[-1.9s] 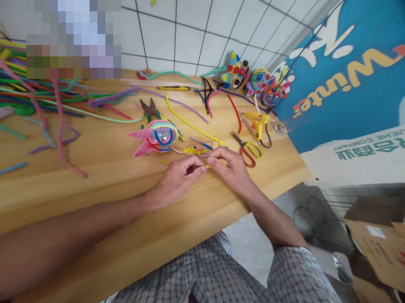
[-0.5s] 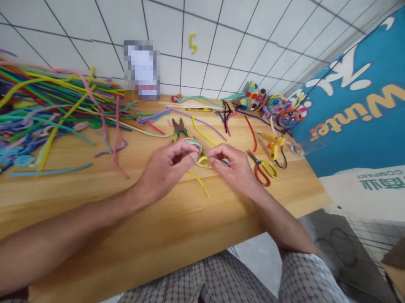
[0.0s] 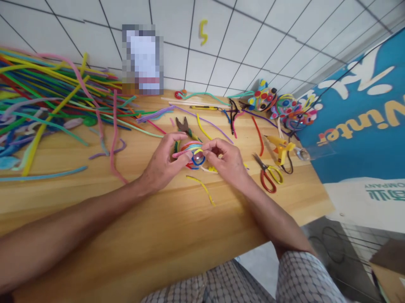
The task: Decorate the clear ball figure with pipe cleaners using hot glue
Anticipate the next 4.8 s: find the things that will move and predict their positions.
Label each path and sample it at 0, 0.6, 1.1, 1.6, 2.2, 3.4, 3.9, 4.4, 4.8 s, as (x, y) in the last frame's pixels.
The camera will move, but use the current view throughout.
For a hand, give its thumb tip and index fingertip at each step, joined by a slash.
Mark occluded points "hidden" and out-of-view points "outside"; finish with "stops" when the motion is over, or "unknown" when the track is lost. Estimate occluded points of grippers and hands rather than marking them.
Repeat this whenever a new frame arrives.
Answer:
yellow hot glue gun: (281, 147) (281, 147) (281, 147) (281, 147) (281, 147) (281, 147) (284, 142) (241, 156) (232, 156)
left hand: (190, 153)/(187, 139) (198, 151)/(193, 144) (196, 153)/(193, 145) (197, 153)/(193, 145) (195, 153)/(193, 145) (197, 166)/(194, 145) (197, 165)/(193, 144) (196, 166)/(196, 144) (198, 166)/(198, 145)
right hand: (204, 152)/(201, 152) (203, 149)/(203, 149) (201, 152)/(204, 151) (200, 151)/(203, 151) (200, 150)/(203, 150) (289, 159)/(291, 160) (274, 145)/(275, 147) (232, 168)/(229, 165) (225, 166)/(224, 164)

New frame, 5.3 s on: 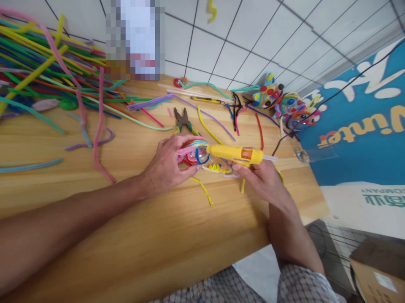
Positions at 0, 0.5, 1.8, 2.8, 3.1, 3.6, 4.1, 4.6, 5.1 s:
yellow hot glue gun: (237, 155) (238, 155) (240, 157) (245, 155) (245, 155) (260, 155) (289, 139) (284, 142) (284, 142)
right hand: (230, 166)/(226, 162) (230, 166)/(227, 163) (232, 169)/(225, 161) (237, 165)/(231, 163) (238, 164)/(231, 162) (249, 166)/(244, 166) (278, 143)/(280, 144) (278, 159)/(284, 157) (245, 165)/(239, 165)

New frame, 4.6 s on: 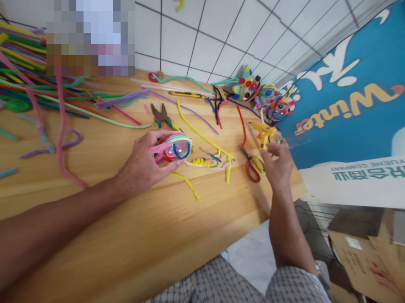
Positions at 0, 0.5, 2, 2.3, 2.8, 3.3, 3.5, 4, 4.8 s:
right hand: (259, 148)/(264, 145) (228, 157)/(222, 157) (191, 142)/(193, 149) (190, 142)/(190, 146) (184, 146)/(176, 147) (181, 146)/(178, 147) (181, 145)/(177, 146) (189, 141)/(186, 135) (187, 157)/(183, 146)

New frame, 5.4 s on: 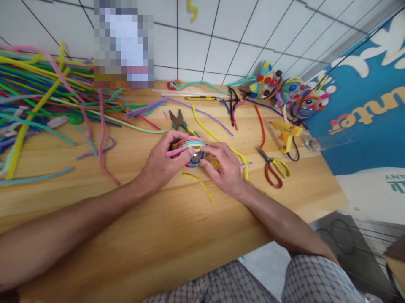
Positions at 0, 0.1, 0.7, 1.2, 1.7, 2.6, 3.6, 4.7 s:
clear ball figure with pink fins and colored stripes: (192, 151) (192, 152) (192, 151) (191, 151) (192, 151) (188, 139) (191, 143) (196, 158)
short yellow pipe cleaner piece: (197, 150) (197, 150) (198, 148) (199, 146) (198, 147) hidden (194, 130) (204, 157)
small cream-white stick: (205, 167) (205, 167) (205, 167) (205, 167) (205, 167) hidden (210, 169) (217, 147)
left hand: (195, 150)/(190, 142) (195, 150)/(190, 141) (196, 148)/(189, 140) (193, 149)/(190, 141) (197, 167)/(190, 139) (189, 121)/(190, 119) (198, 163)/(191, 134) (196, 170)/(199, 144)
right hand: (201, 161)/(197, 151) (201, 160)/(197, 151) (201, 160)/(197, 150) (206, 157)/(202, 148) (248, 129)/(248, 129) (233, 135)/(235, 140) (204, 160)/(208, 155) (210, 159)/(208, 160)

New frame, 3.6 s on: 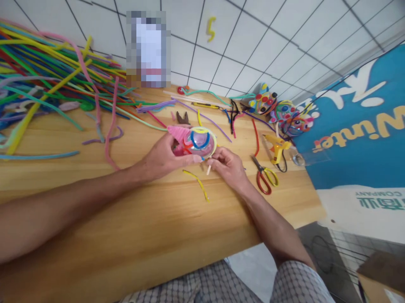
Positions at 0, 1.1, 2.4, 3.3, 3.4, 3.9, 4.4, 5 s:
clear ball figure with pink fins and colored stripes: (197, 142) (198, 158) stops
short yellow pipe cleaner piece: (201, 131) (206, 156) (221, 151) (236, 176) (231, 176) (246, 189) (230, 193) (227, 193)
small cream-white stick: (209, 169) (218, 149) stops
left hand: (201, 160)/(197, 134) (196, 169)/(203, 145) (196, 167)/(203, 144) (197, 166)/(203, 144) (197, 165)/(203, 146) (194, 159)/(201, 146) (194, 160)/(203, 145) (194, 162)/(203, 146)
right hand: (206, 159)/(209, 156) (211, 159)/(209, 159) (221, 152)/(224, 157) (240, 178)/(241, 184) (236, 178)/(236, 184) (248, 189)/(248, 195) (235, 192)/(233, 196) (241, 193)/(235, 198)

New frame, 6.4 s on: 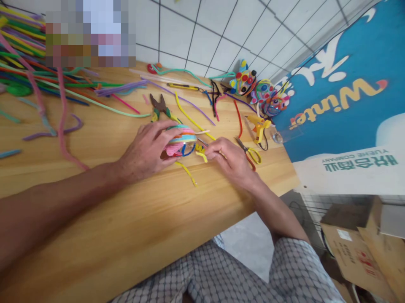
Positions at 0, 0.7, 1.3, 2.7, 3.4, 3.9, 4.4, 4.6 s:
clear ball figure with pink fins and colored stripes: (182, 141) (181, 139) (179, 136) (180, 155) (180, 155) (181, 156) (180, 153) (178, 151)
short yellow pipe cleaner piece: (202, 156) (183, 158) (197, 148) (188, 148) (186, 149) (185, 150) (184, 150) (182, 145)
left hand: (178, 152)/(185, 131) (180, 148)/(179, 124) (177, 146)/(177, 124) (178, 166)/(182, 138) (177, 165)/(183, 138) (179, 168)/(184, 139) (173, 149)/(180, 141) (179, 150)/(176, 143)
right hand: (207, 154)/(204, 158) (192, 156)/(188, 157) (198, 154)/(203, 159) (186, 155)/(188, 147) (184, 156)/(184, 147) (182, 155)/(184, 148) (182, 156)/(181, 147) (181, 158)/(179, 148)

